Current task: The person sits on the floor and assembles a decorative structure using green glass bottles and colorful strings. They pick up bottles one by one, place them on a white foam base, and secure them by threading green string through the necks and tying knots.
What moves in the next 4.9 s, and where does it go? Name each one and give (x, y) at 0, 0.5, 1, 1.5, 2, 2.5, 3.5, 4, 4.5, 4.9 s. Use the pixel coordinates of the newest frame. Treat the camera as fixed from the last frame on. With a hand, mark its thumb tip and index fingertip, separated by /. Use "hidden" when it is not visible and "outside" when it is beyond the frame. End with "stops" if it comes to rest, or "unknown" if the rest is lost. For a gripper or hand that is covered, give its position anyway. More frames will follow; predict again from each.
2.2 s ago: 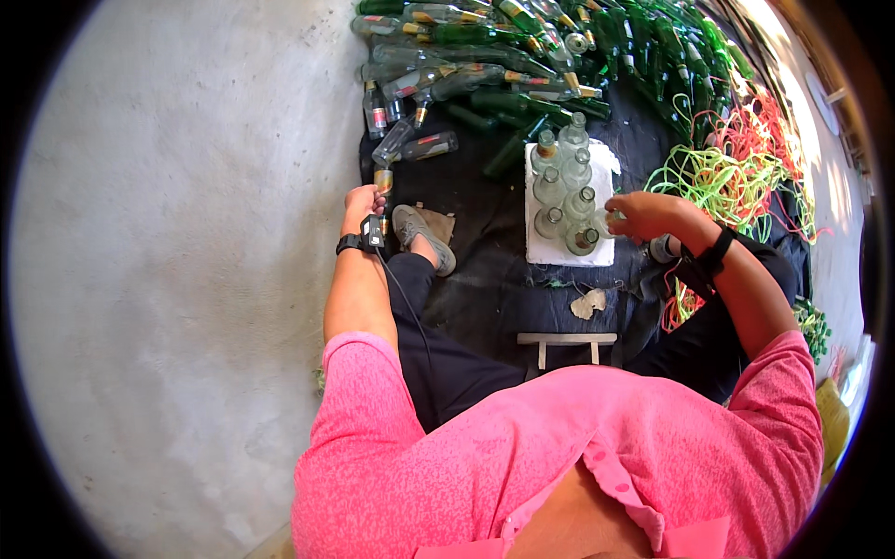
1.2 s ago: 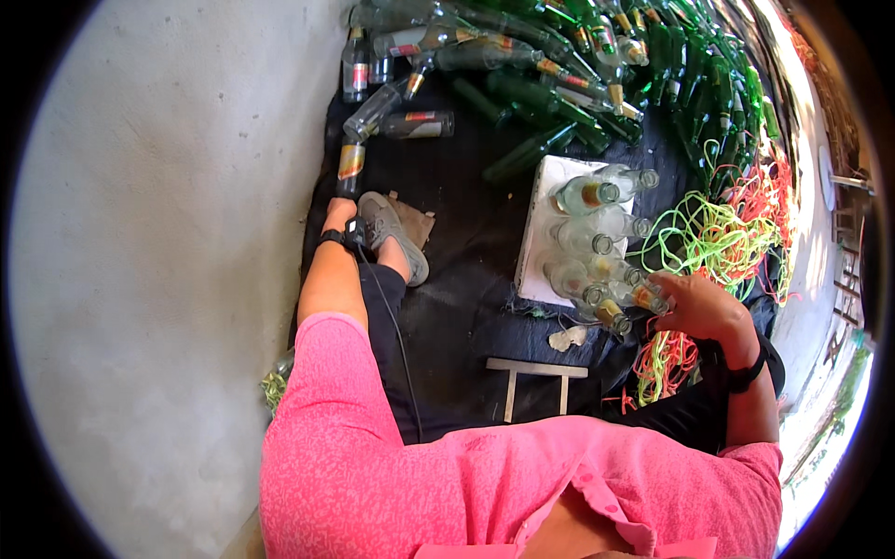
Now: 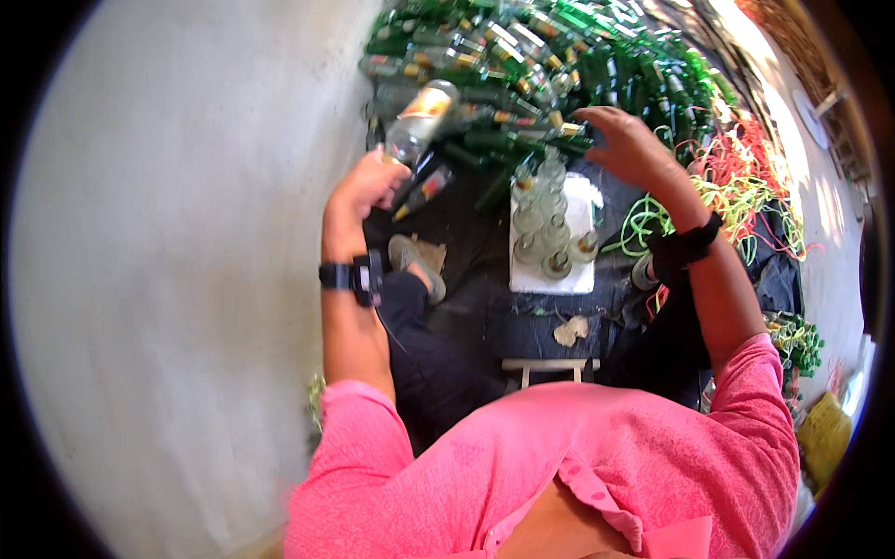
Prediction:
clear glass bottle with yellow label: (418, 123) (561, 128) (530, 85) (470, 89) (529, 111) (555, 101) (610, 182) (589, 205) (582, 210) (579, 216)
left hand: (408, 171)/(400, 173) (507, 160)/(509, 145) (557, 120)/(541, 85) (498, 119)/(473, 74) (516, 133)/(510, 80) (533, 118)/(521, 72) (494, 123)/(488, 103) (487, 126)/(481, 109) (479, 128)/(473, 110) (474, 129)/(467, 113)
right hand: (595, 151)/(579, 114) (599, 137)/(593, 98) (553, 161)/(560, 124) (561, 128)/(559, 104) (579, 107)/(566, 110) (640, 68)/(628, 91) (620, 162)/(625, 158) (599, 193)/(603, 185) (589, 200)/(594, 195) (583, 211)/(587, 203)

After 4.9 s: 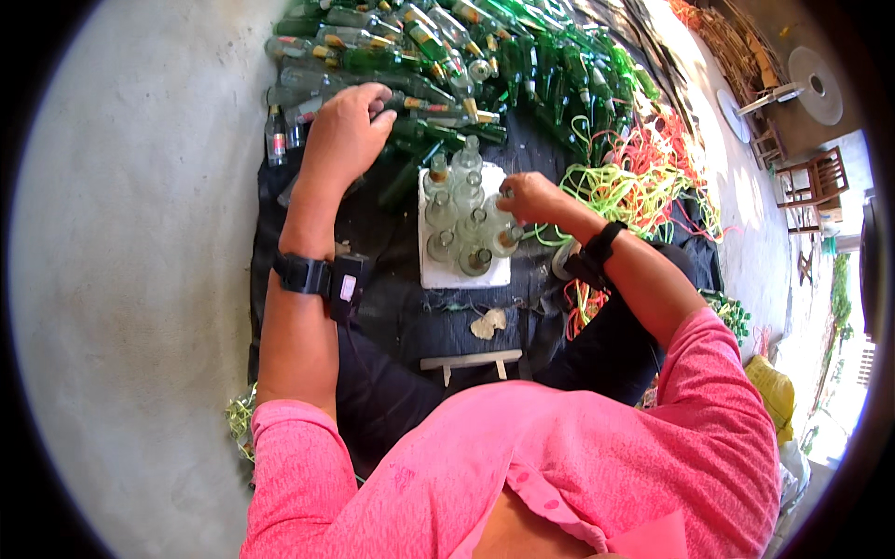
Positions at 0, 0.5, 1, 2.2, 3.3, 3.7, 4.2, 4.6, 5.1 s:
left hand: (390, 113)/(383, 96) (387, 118)/(382, 99) (383, 124)/(378, 109) (353, 134)/(355, 126) (326, 131)/(329, 125) (362, 152)/(365, 143) (344, 194)/(347, 189) (326, 196)/(329, 190) (335, 200)/(330, 187)
right hand: (501, 203)/(505, 194) (502, 209)/(506, 192) (663, 124)/(654, 126) (565, 274)/(560, 280) (595, 267)/(588, 268) (738, 128)/(733, 126) (608, 91)/(602, 93) (640, 102)/(622, 95) (647, 111)/(632, 104)

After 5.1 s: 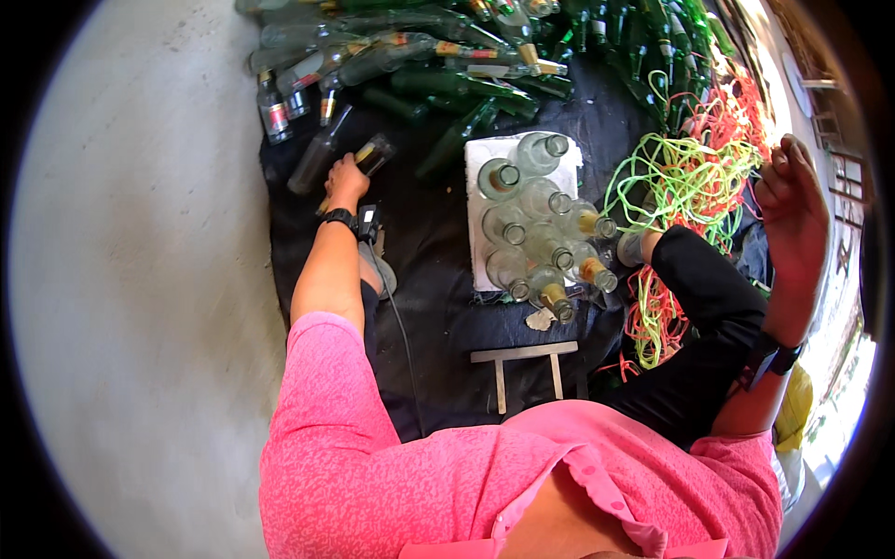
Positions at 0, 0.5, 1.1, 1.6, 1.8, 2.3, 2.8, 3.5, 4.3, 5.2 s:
clear glass bottle with red label: (365, 162) (368, 133) hidden (809, 333) (821, 241) (798, 140) (717, 161) (632, 182) (578, 182) (577, 174)
left hand: (359, 173)/(351, 156) (370, 150)/(344, 132) (364, 56)/outside (448, 44)/outside (285, 27)/outside (462, 102)/(443, 58) (494, 123)/(476, 83) (490, 135)/(476, 91) (473, 145)/(464, 100) (438, 167)/(434, 133)
right hand: (796, 159)/(780, 138) (796, 149)/(779, 129) (712, 149)/(690, 155) (708, 116)/(680, 139) (755, 101)/(724, 120) (786, 80)/(758, 84) (715, 86)/(719, 96) (633, 129)/(646, 131) (571, 162)/(582, 154) (777, 162)/(751, 148)

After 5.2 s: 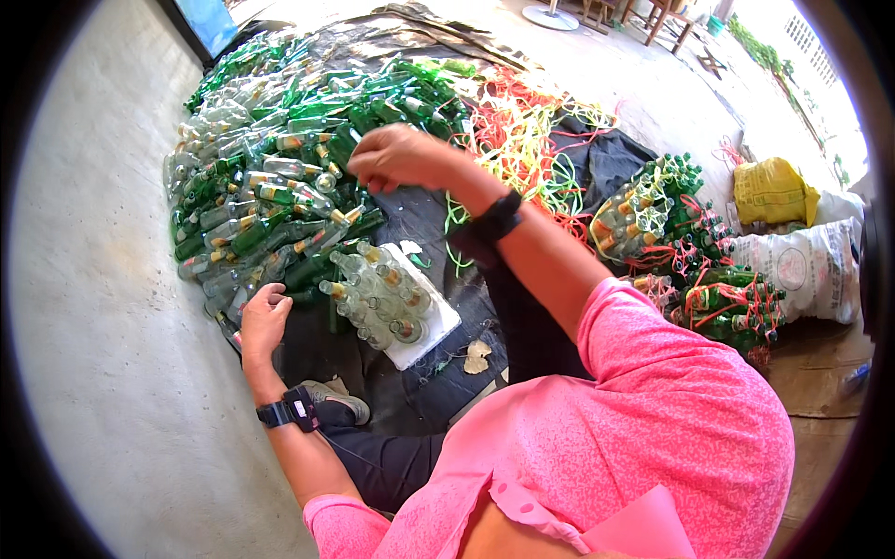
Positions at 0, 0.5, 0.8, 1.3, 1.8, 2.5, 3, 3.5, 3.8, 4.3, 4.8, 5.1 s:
light green plastic string: hidden hidden hidden hidden hidden (499, 199) (469, 157) (364, 144) (345, 207) (344, 164) (312, 140) (293, 137)
left hand: (287, 300)/(282, 288) (275, 298)/(272, 288) (291, 330)/(289, 321) (288, 320)/(287, 315) (291, 315)/(288, 308) (302, 304)/(301, 297) (300, 301)/(299, 293) (310, 280)/(308, 267) (312, 212)/(280, 178) (341, 225)/(352, 228) (217, 248)/(227, 240) (313, 229)/(329, 212)
right hand: (350, 167)/(356, 172) (577, 213)/(577, 217) (567, 243)/(566, 249) (577, 253)/(577, 259) (557, 240)/(558, 243) (508, 187)/(509, 180) (486, 117)/(477, 112) (354, 55)/(318, 48) (316, 189)/(311, 200) (379, 89)/(380, 86) (465, 35)/(463, 37) (398, 71)/(381, 72)

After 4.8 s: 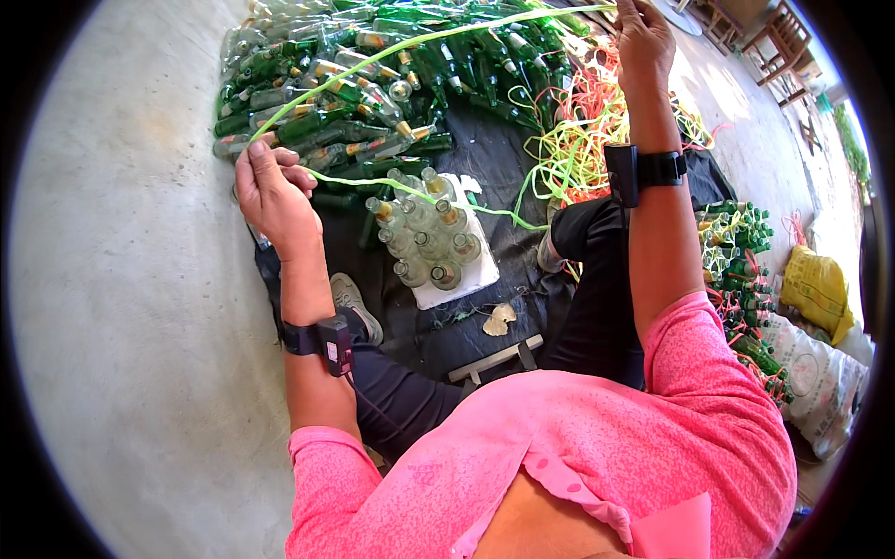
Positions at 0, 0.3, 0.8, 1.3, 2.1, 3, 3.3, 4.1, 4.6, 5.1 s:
light green plastic string: (413, 42) (394, 31) (291, 126) (343, 94) (488, 128) (439, 127) (433, 122) (446, 131) (417, 125) (383, 93)
left hand: (256, 143)/(272, 134) (388, 150)/(414, 134) (506, 193)/(512, 198) (214, 154)/(225, 137) (527, 195)/(520, 192) (417, 116)/(433, 113) (456, 132)/(462, 133) (333, 125)/(340, 115) (254, 157)/(262, 147) (193, 194)/(213, 184)
right hand: outside (550, 2)/outside (430, 86)/(388, 74) (482, 82)/(485, 94) (593, 12)/(578, 4) (490, 163)/(481, 147) (481, 158)/(489, 152) (539, 73)/(538, 73) (582, 40)/(575, 46) (594, 26)/(587, 33)

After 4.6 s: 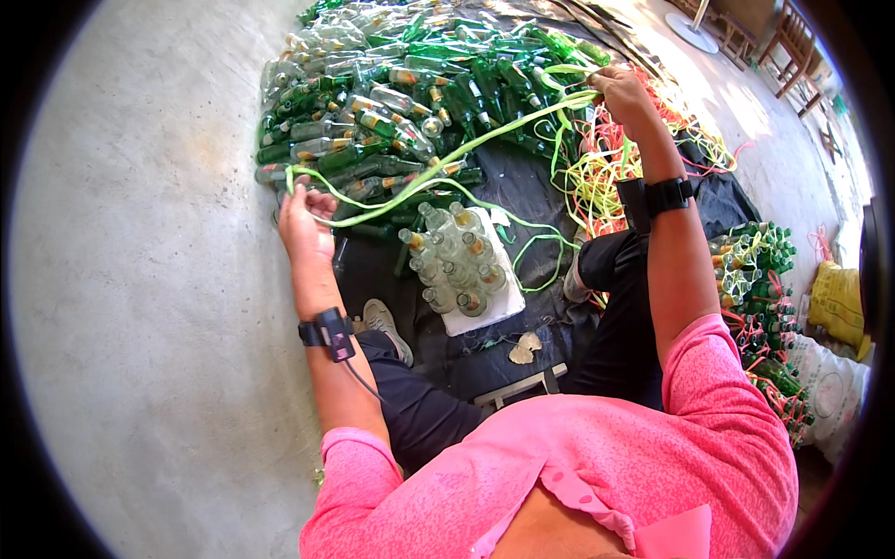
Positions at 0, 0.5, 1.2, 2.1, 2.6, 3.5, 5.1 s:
light green plastic string: (445, 162) (413, 133) (378, 234) (470, 128) (464, 117) (327, 339) (423, 333)
left hand: (298, 186)/(305, 177) (240, 214)/(259, 207) (281, 183)/(299, 171) (452, 190)/(486, 182) (339, 198)/(343, 160) (141, 411)/(93, 337) (388, 355)/(389, 318)
right hand: (594, 74)/(588, 81) (602, 60)/(596, 68) (647, 59)/(665, 46) (498, 84)/(499, 59) (671, 56)/(649, 57) (459, 392)/(461, 383) (470, 328)/(477, 324)

